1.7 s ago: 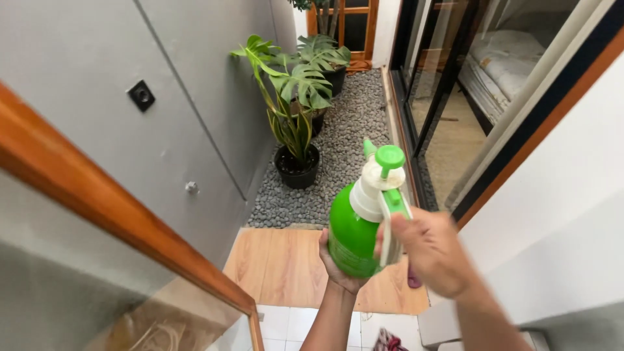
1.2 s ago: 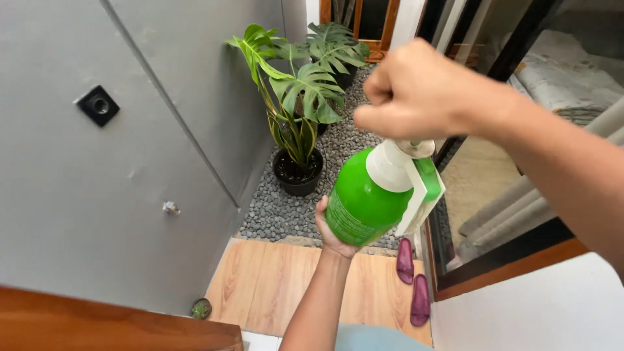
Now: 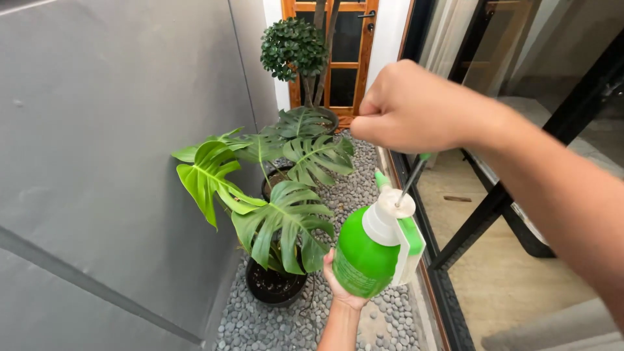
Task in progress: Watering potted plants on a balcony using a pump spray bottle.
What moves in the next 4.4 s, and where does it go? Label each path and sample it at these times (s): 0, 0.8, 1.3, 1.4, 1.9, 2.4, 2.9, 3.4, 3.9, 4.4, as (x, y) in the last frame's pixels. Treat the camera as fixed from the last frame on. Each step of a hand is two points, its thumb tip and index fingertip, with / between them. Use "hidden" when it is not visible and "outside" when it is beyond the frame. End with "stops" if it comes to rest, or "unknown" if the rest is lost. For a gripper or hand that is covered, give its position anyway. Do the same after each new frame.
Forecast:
green pump spray bottle: (375, 244) (373, 214) (382, 197) (382, 193) (382, 203) (387, 206) (375, 183) (377, 189) (375, 190) (366, 192)
left hand: (330, 249)/(360, 234) (338, 222)/(366, 205) (342, 208)/(372, 191) (343, 204)/(375, 187) (337, 212)/(367, 198) (347, 215)/(379, 199) (333, 196)/(360, 182) (331, 200)/(360, 184) stops
right hand: (367, 122)/(396, 129) (337, 126)/(358, 132) (350, 48)/(368, 57) (353, 55)/(367, 60) (389, 36)/(396, 43) (359, 132)/(371, 136) (365, 75)/(382, 88) (375, 25)/(379, 26) (365, 97)/(382, 105) (342, 112)/(355, 117)

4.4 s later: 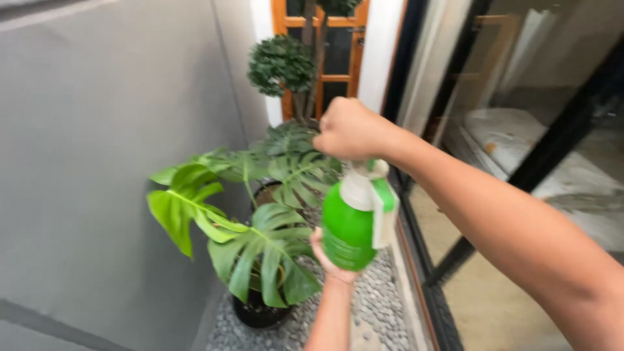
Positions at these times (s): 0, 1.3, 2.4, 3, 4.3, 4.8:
green pump spray bottle: (354, 216) (374, 180) (363, 144) (341, 277) outside outside
left hand: (320, 227)/(348, 207) (326, 196)/(354, 180) (319, 155)/(349, 142) (313, 294)/(334, 275) outside outside
right hand: (324, 134)/(340, 139) (420, 134)/(402, 163) (412, 99)/(394, 139) (354, 236)/(349, 265) (332, 332)/outside outside

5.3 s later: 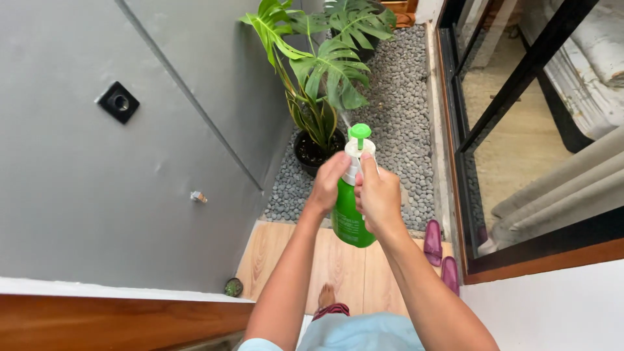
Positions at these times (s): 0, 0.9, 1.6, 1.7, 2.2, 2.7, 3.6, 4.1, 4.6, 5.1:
green pump spray bottle: (354, 193) (332, 246) (338, 247) (338, 246) (335, 237) (336, 178) (387, 87) (420, 52) (411, 66) (403, 64)
left hand: (342, 160)/(352, 151) (336, 244)/(335, 204) (341, 238)/(341, 207) (341, 237)/(342, 206) (338, 229)/(338, 197) (345, 178)/(344, 143) (388, 106)/(387, 83) (415, 71)/(420, 42) (417, 69)/(421, 37) (409, 70)/(411, 37)
right hand: (370, 155)/(362, 182) (346, 205)/(337, 230) (349, 202)/(341, 225) (349, 201)/(341, 224) (345, 193)/(338, 216) (359, 147)/(350, 173) (398, 75)/(384, 96) (428, 39)/(411, 65) (437, 32)/(424, 59) (433, 31)/(424, 58)

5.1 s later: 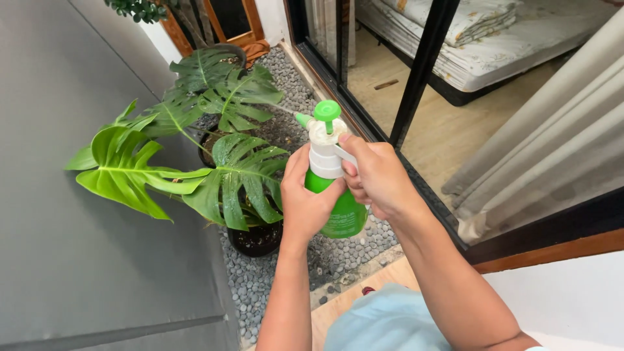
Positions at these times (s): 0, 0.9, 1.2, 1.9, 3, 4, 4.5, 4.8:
green pump spray bottle: (333, 180) (305, 168) (326, 138) (344, 169) (347, 178) (302, 144) (281, 128) (291, 109)
left hand: (343, 180)/(323, 141) (287, 184)/(306, 163) (317, 169)/(341, 145) (307, 190)/(320, 172) (304, 200)/(317, 177) (279, 176)/(296, 153) (263, 166)/(278, 140) (272, 143)/(290, 118)
right hand: (349, 134)/(357, 171) (309, 136)/(301, 163) (326, 112)/(304, 137) (374, 106)/(382, 158) (372, 109)/(390, 162) (289, 70)/(305, 108) (267, 58)/(278, 91) (279, 45)/(292, 73)

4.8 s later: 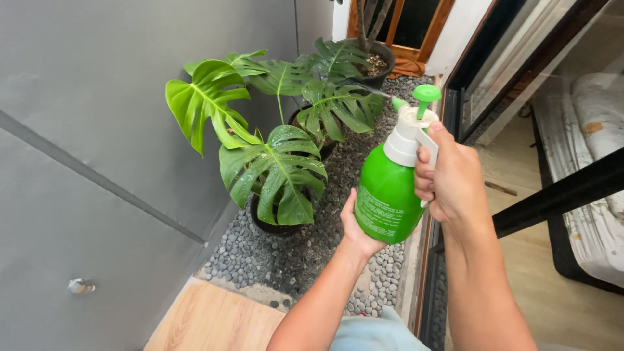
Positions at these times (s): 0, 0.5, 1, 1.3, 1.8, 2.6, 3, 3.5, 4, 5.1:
green pump spray bottle: (394, 180) (434, 196) (421, 175) (422, 157) (417, 121) (426, 107) (423, 107) (428, 109) (427, 111) (460, 54)
left hand: (352, 190)/(388, 181) (400, 203)/(429, 197) (396, 187)/(418, 180) (399, 174)/(419, 166) (400, 144)/(415, 133) (410, 134)/(424, 119) (409, 132)/(421, 117) (411, 133)/(428, 117) (410, 138)/(424, 124) (426, 72)/(445, 73)
right hand: (435, 123)/(424, 159) (474, 152)/(473, 178) (444, 137)/(448, 155) (442, 120)/(448, 136) (426, 86)/(433, 99) (429, 70)/(438, 83) (423, 72)/(432, 84) (428, 71)/(435, 84) (430, 70)/(437, 83) (493, 15)/(489, 31)

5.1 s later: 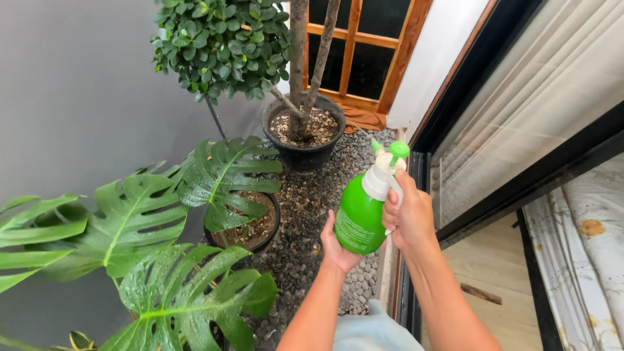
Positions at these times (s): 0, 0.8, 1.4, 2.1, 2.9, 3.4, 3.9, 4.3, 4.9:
green pump spray bottle: (368, 205) (367, 134) (383, 148) (375, 168) (381, 132) (381, 116) (395, 114) (387, 141) (385, 143)
left hand: (330, 210)/(361, 205) (318, 152)/(355, 140) (321, 164)/(356, 150) (323, 178)/(358, 163) (332, 157)/(364, 139) unknown
right hand: (404, 171)/(398, 199) (371, 45)/(405, 34) outside (366, 53)/(416, 72) outside (339, 7)/(376, 28) outside/(408, 14) outside outside/(417, 10)

